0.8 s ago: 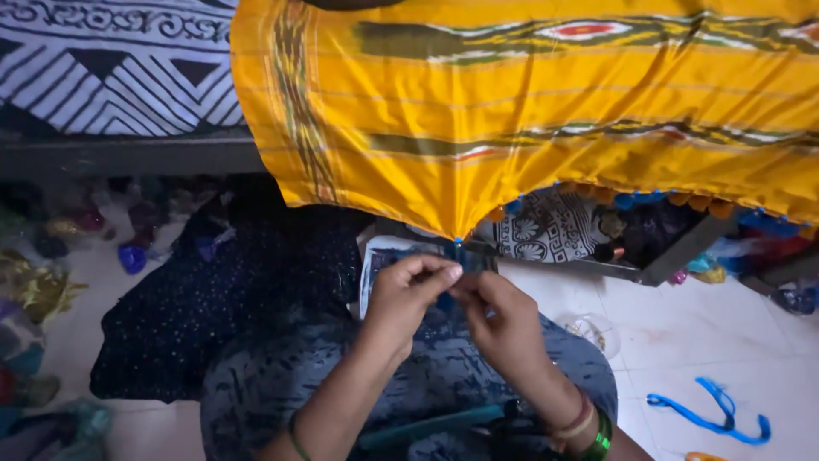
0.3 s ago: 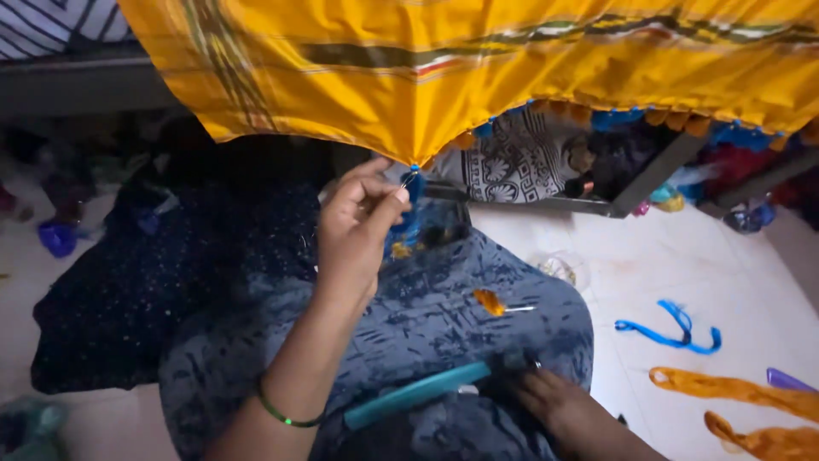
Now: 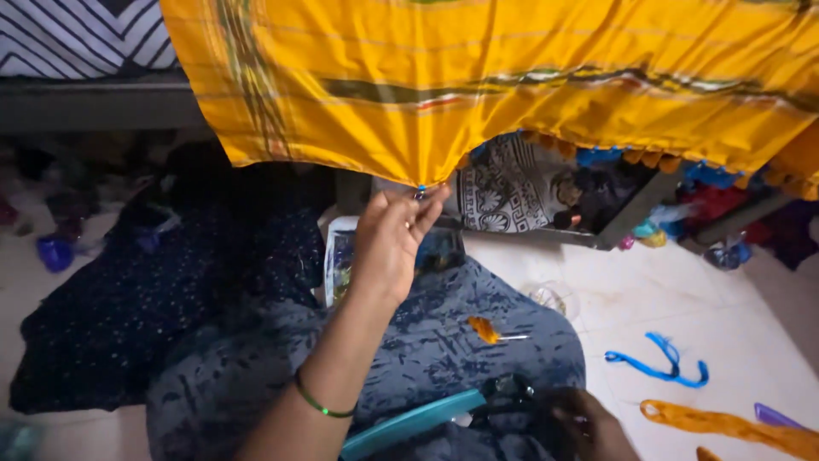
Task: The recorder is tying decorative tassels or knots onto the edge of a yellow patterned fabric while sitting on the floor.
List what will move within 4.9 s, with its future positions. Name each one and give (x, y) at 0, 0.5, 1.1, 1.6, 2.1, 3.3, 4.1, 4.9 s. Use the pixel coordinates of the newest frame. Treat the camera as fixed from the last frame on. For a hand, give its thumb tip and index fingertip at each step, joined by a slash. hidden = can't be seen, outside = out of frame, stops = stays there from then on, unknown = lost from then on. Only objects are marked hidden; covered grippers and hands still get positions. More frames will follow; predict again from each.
yellow patterned fabric: (480, 70) (488, 58) (481, 59) (478, 60) (490, 53) (489, 54) (492, 63) (456, 100)
large black-handled scissors: (505, 402) (535, 384) (573, 362) (511, 295) (557, 282) (577, 250) (528, 229) (537, 250)
short blue thread bundle: (424, 237) (407, 242) (402, 243) (400, 255) (397, 219) (404, 239) (408, 236) (393, 261)
left hand: (412, 204)/(415, 198) (401, 197)/(396, 192) (404, 214)/(402, 213) (385, 216)/(381, 220) (409, 179)/(416, 176) (412, 180)/(423, 185) (410, 220)/(419, 226) (396, 242)/(407, 245)
right hand: (559, 419)/(553, 397) (499, 409)/(490, 421) (599, 406)/(593, 390) (525, 340)/(538, 336) (577, 342)/(598, 325) (592, 305)/(610, 275) (527, 284)/(556, 241) (540, 304)/(558, 272)

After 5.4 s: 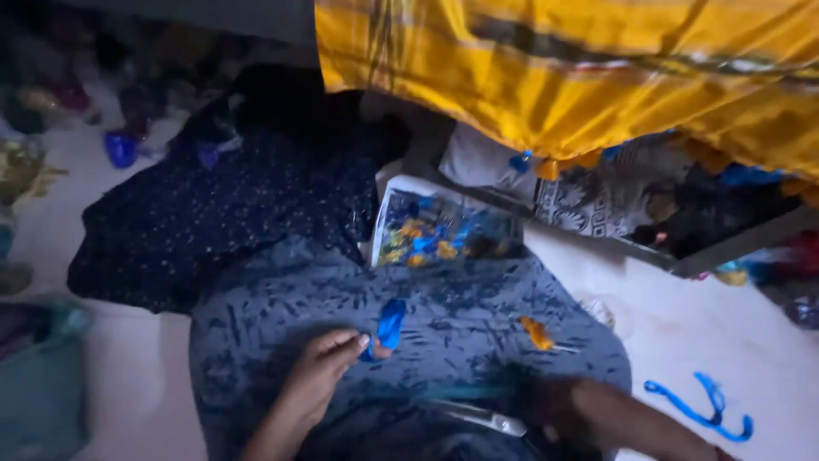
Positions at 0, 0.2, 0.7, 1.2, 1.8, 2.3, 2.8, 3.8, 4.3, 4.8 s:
yellow patterned fabric: (569, 64) (569, 64) (569, 64) (623, 38) (640, 31) (683, 28) (683, 28) (681, 55) (681, 49) (684, 49)
short blue thread bundle: (388, 327) (379, 326) (474, 252) hidden hidden hidden (805, 376) (497, 245) (514, 255) (511, 251)
left hand: (366, 346)/(381, 357) (354, 342)/(369, 352) (437, 235)/(433, 197) (529, 144)/(547, 142) (557, 182)/(564, 189) (543, 342)/(542, 318) (440, 341)/(426, 336) (512, 200)/(515, 201) (522, 218)/(525, 208) (519, 216)/(524, 206)
right hand: (549, 418)/(534, 406) (456, 331)/(439, 319) (543, 261)/(540, 246) (713, 379)/(741, 348) (643, 360)/(649, 346) (567, 320)/(568, 315) outside (529, 226)/(519, 224) (536, 237)/(523, 228) (536, 230)/(524, 227)

